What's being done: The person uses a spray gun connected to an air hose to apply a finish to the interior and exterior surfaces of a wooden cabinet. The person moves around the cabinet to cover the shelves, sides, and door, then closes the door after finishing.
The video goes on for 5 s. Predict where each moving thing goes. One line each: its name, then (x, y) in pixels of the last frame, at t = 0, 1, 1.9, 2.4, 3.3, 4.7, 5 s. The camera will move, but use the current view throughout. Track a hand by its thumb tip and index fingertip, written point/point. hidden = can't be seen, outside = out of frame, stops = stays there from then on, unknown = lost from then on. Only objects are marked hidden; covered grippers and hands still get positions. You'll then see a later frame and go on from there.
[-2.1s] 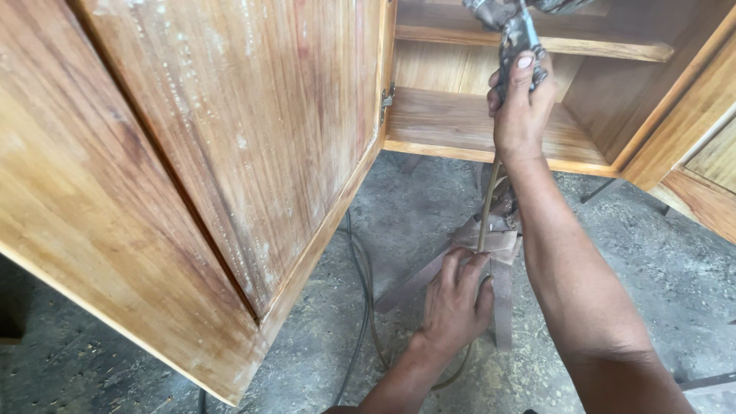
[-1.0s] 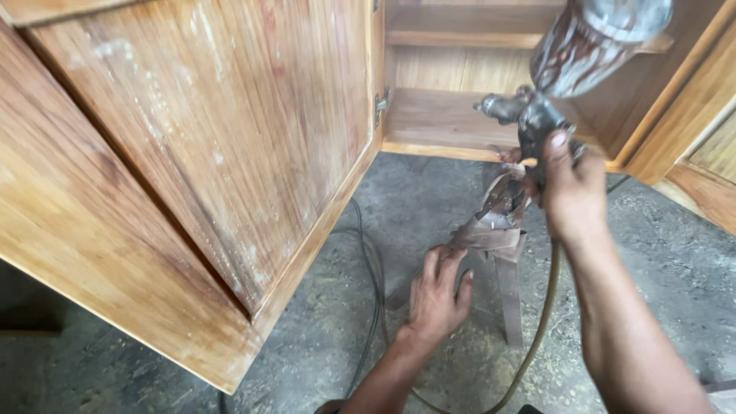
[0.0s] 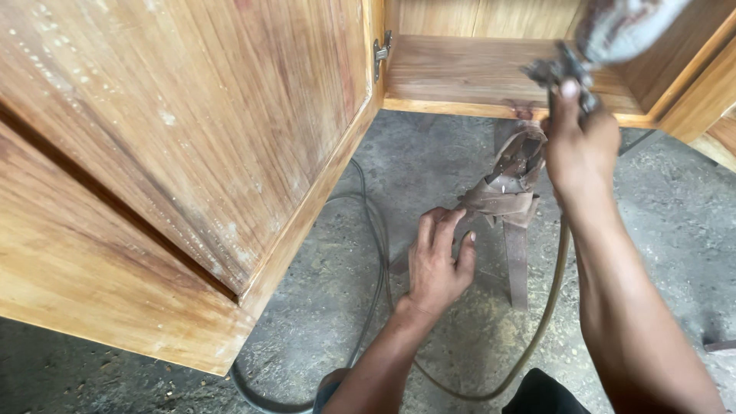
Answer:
metal spray gun with paint cup: (581, 63) (521, 32) (506, 60) (516, 52) (507, 59) outside (568, 40)
long tan air hose: (538, 334) (373, 262) (434, 219) (458, 222) (498, 316) (546, 323) (552, 344)
left hand: (469, 236)/(458, 209) (446, 223)/(438, 201) (447, 224)/(438, 202) (440, 223)/(431, 204) (445, 226)/(436, 201) (477, 216)/(473, 191) (478, 216)/(474, 192)
right hand: (568, 81)/(554, 111) (547, 35)/(499, 53) (517, 67)/(476, 93) (535, 58)/(488, 81) (493, 86)/(485, 118) (548, 36)/(608, 32) (534, 72)/(579, 78)

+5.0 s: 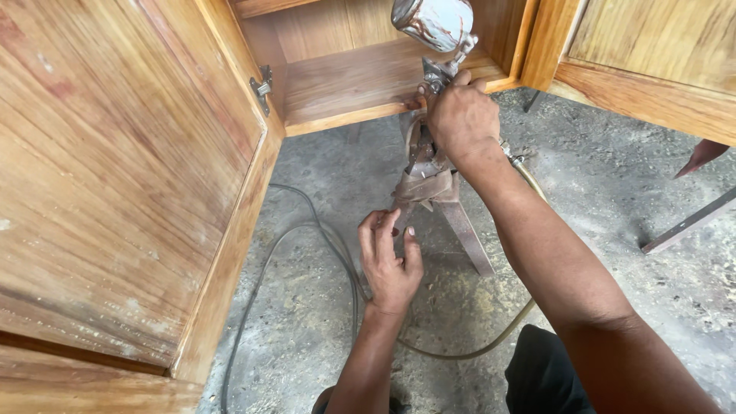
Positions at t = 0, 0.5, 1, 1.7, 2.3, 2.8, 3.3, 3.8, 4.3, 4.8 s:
metal spray gun with paint cup: (443, 55) (450, 33) (497, 28) (429, 60) (422, 82) (434, 83) (449, 83) (467, 83) (374, 146) (509, 107)
long tan air hose: (506, 334) (507, 311) (519, 323) (481, 321) (465, 308) (443, 279) (422, 252) (468, 283) (484, 363) (489, 324)
left hand: (407, 231)/(396, 210) (407, 236)/(398, 214) (406, 235)/(394, 214) (405, 233)/(392, 211) (379, 222)/(365, 201) (367, 201)/(353, 185) (370, 207)/(356, 189) (385, 225)/(370, 206) (378, 236)/(367, 216) (396, 217)/(387, 198)
right hand: (422, 87)/(462, 86) (431, 76)/(478, 70) (478, 51)/(527, 57) (420, 79)/(429, 98) (417, 88)/(428, 93) unknown

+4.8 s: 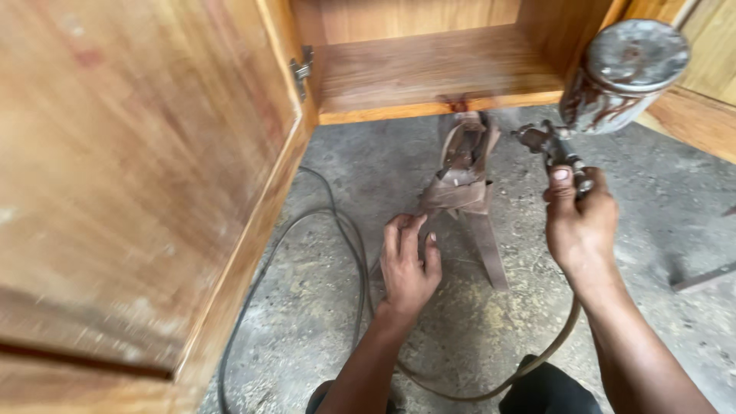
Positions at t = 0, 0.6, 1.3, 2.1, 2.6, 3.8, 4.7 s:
metal spray gun with paint cup: (575, 127) outside hidden hidden outside outside outside
long tan air hose: (529, 368) (727, 305) hidden hidden hidden hidden hidden
left hand: (429, 237)/(421, 216) (654, 222)/(638, 172) unknown
right hand: (555, 167)/(564, 179) outside unknown

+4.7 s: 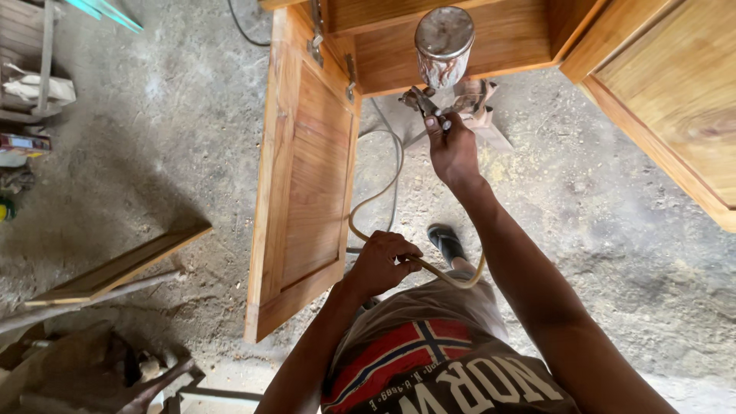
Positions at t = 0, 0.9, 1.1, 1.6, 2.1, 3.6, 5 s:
metal spray gun with paint cup: (435, 86) (448, 79) (434, 69) (510, 65) (439, 62) (549, 31) (536, 20)
long tan air hose: (437, 271) (429, 260) (429, 255) (434, 237) (437, 237) (434, 252) (427, 251)
left hand: (421, 269)/(419, 259) (427, 267)/(425, 254) (426, 258)/(422, 248) (428, 239)/(424, 231) (431, 241)/(427, 231) (423, 251)/(422, 237) (415, 248)/(411, 235)
right hand: (431, 119)/(442, 122) (434, 106)/(454, 103) (423, 95)/(440, 92) (500, 57)/(515, 64) (429, 67)/(447, 77) (538, 49)/(557, 64) (523, 26)/(541, 41)

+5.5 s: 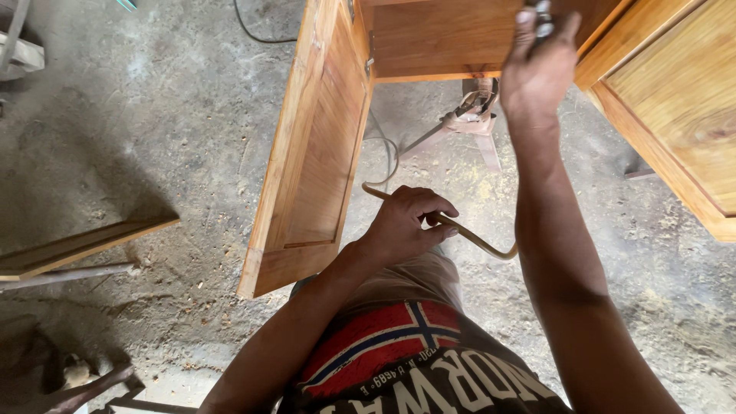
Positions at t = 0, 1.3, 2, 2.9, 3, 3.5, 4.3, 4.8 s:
metal spray gun with paint cup: (541, 14) (699, 53) outside (555, 96) (550, 131) (548, 186) (680, 22) (560, 91)
long tan air hose: (467, 235) (499, 285) (538, 269) (641, 258) (637, 265) (610, 278) (531, 264) (536, 274)
left hand: (455, 232)/(453, 216) (464, 271)/(459, 255) (491, 287)/(487, 281) (596, 274)/(579, 263) (590, 280)/(574, 266) (555, 296)/(538, 285) (501, 281)/(490, 277) (499, 277)/(484, 273)
right hand: (526, 10)/(548, 20) (675, 100)/(648, 106) outside/(535, 21) (592, 107)/(609, 127) (589, 147)/(605, 157) (608, 194)/(606, 201) (726, 57)/(651, 53) (575, 97)/(550, 123)

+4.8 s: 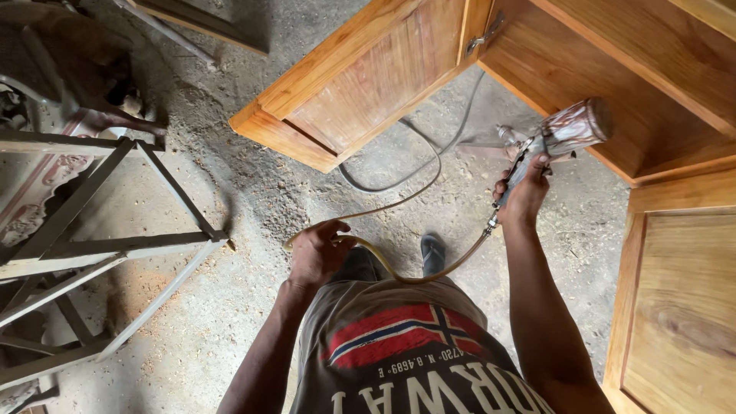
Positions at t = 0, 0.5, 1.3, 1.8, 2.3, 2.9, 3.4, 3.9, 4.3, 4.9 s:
metal spray gun with paint cup: (543, 140) (557, 123) (394, 189) (505, 107) (508, 117) (541, 111) (471, 143) (404, 203) (460, 198) (381, 202)
long tan air hose: (384, 262) (390, 249) (406, 252) (415, 251) (409, 256) (415, 249) (404, 257) stops
left hand: (354, 241)/(347, 230) (364, 241)/(365, 234) (388, 247)/(387, 235) (387, 245)/(384, 236) (382, 247)/(382, 235) (388, 248)/(385, 237) (388, 250)/(385, 235) (384, 257)/(381, 243) (380, 260)/(376, 245) (386, 258)/(380, 244)
right hand: (548, 154)/(518, 166) (537, 161)/(516, 159) (413, 222)/(418, 207) (492, 142)/(497, 155) (490, 152)/(495, 157) (517, 161)/(522, 147) (464, 185)/(470, 184) (415, 236)/(422, 207) (442, 233)/(440, 212) (402, 228)/(407, 204)

